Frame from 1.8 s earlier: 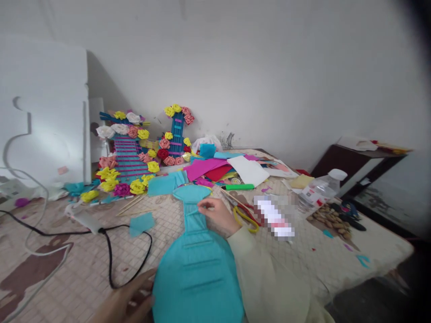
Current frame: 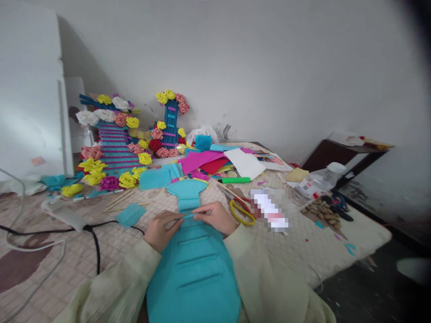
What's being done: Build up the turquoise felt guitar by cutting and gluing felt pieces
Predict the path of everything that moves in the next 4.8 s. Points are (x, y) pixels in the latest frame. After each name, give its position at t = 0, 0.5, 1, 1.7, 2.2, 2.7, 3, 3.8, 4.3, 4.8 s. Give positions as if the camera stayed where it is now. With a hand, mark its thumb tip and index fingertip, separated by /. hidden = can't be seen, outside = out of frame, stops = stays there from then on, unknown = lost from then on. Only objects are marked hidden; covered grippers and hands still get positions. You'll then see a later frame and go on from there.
small rolled turquoise strip: (188, 215) (188, 216) (181, 210) (180, 210) (179, 210) (171, 207) (167, 206) stops
scissors with yellow and red handles: (237, 206) (237, 206) (234, 204) (233, 203) (230, 191) (220, 193) (212, 205) (199, 213) stops
left hand: (183, 221)/(187, 219) (185, 221)/(187, 215) (179, 215)/(180, 211) (179, 215)/(178, 211) (178, 213)/(178, 210) (172, 211)/(171, 206) (167, 210)/(166, 205) (162, 209)/(164, 204) stops
right hand: (192, 217)/(190, 214) (194, 214)/(193, 211) (235, 205)/(236, 201) (236, 210)/(236, 204) (230, 195)/(229, 187) (224, 199)/(218, 188) (211, 207)/(218, 201) (199, 226)/(216, 213) stops

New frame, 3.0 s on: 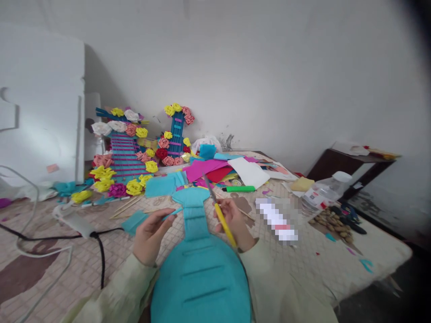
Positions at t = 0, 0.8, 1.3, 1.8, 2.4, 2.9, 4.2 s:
small rolled turquoise strip: (174, 213) (172, 213) (172, 213) (172, 212) (172, 212) (172, 216) (191, 226)
scissors with yellow and red handles: (219, 212) (206, 220) (206, 221) (206, 220) (208, 218) (238, 207) (241, 208)
left hand: (174, 217)/(173, 212) (170, 215)/(171, 211) (169, 216)/(171, 211) (169, 216)/(171, 211) (170, 217)/(171, 211) (175, 220)/(175, 214) (185, 230)/(186, 226)
right hand: (217, 214)/(224, 208) (205, 234)/(222, 221) (205, 232)/(223, 222) (205, 233)/(224, 223) (208, 226)/(222, 221) (240, 208)/(243, 207) (198, 230)/(197, 225)

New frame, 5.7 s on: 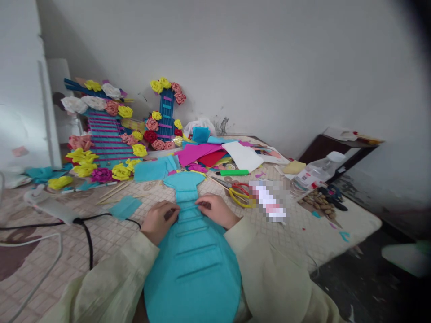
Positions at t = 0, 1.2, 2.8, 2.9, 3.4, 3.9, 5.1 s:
small rolled turquoise strip: (188, 207) (189, 209) (184, 204) (184, 203) (82, 246) hidden (151, 205)
white hot glue gun: (53, 208) (53, 208) (53, 208) (53, 208) (53, 208) (20, 193) (214, 181)
left hand: (179, 211)/(181, 211) (180, 212)/(181, 212) (184, 212)/(188, 210) (182, 211)/(185, 210) (69, 247)/(92, 237) unknown
right hand: (200, 208)/(193, 206) (200, 207)/(197, 207) (192, 206)/(188, 206) (186, 204)/(183, 203) (109, 189)/(112, 190) (19, 211)/(29, 213) (207, 191)/(203, 197)

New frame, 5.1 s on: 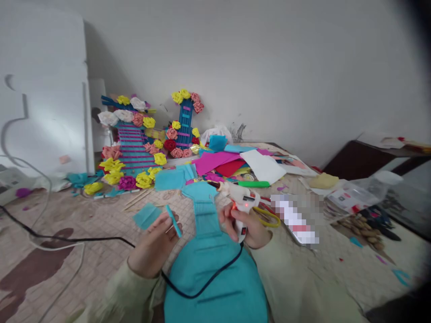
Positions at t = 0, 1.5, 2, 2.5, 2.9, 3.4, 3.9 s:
small rolled turquoise strip: (174, 221) (188, 248) (188, 247) (187, 246) (186, 245) (183, 242) (182, 242)
white hot glue gun: (237, 198) (232, 231) (231, 231) (231, 231) (230, 233) stops
left hand: (174, 221)/(172, 216) (188, 246)/(186, 242) (188, 245)/(186, 240) (188, 243)/(185, 239) (185, 241)/(183, 235) (182, 240)/(179, 232) (179, 238)/(178, 231)
right hand: (231, 210)/(226, 216) (220, 245)/(224, 255) (222, 244)/(227, 257) (221, 246)/(226, 253) (221, 248)/(219, 253) (221, 250)/(210, 243) (222, 254)/(211, 243)

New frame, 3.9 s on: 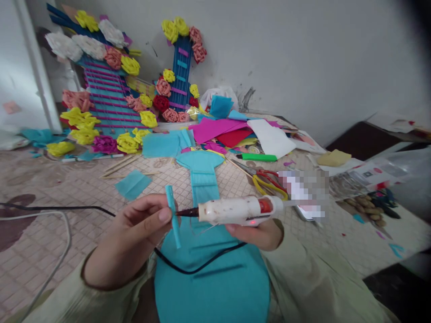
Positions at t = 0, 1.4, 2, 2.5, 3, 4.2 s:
small rolled turquoise strip: (174, 217) (166, 207) (163, 205) (175, 197) (209, 188) (211, 186)
white hot glue gun: (236, 211) (234, 218) (233, 219) (266, 172) (267, 162) (271, 161)
left hand: (169, 213)/(168, 203) (163, 204)/(161, 195) (164, 200)/(162, 195) (173, 196)/(169, 191) (208, 194)/(207, 193) (204, 191)/(207, 194)
right hand: (226, 231)/(215, 220) (227, 236)/(227, 238) (226, 238)/(235, 246) (251, 187)/(250, 202) (254, 172)/(251, 187) (255, 170)/(253, 186)

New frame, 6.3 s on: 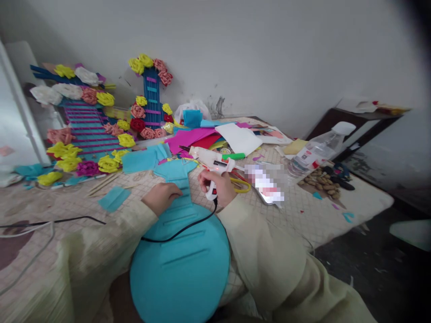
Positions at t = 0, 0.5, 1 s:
white hot glue gun: (211, 161) (212, 161) (189, 180)
left hand: (178, 194)/(183, 198) (172, 190)/(177, 190) (194, 211)/(188, 212)
right hand: (202, 172)/(203, 183) (202, 170)/(199, 180) (184, 192)/(173, 189)

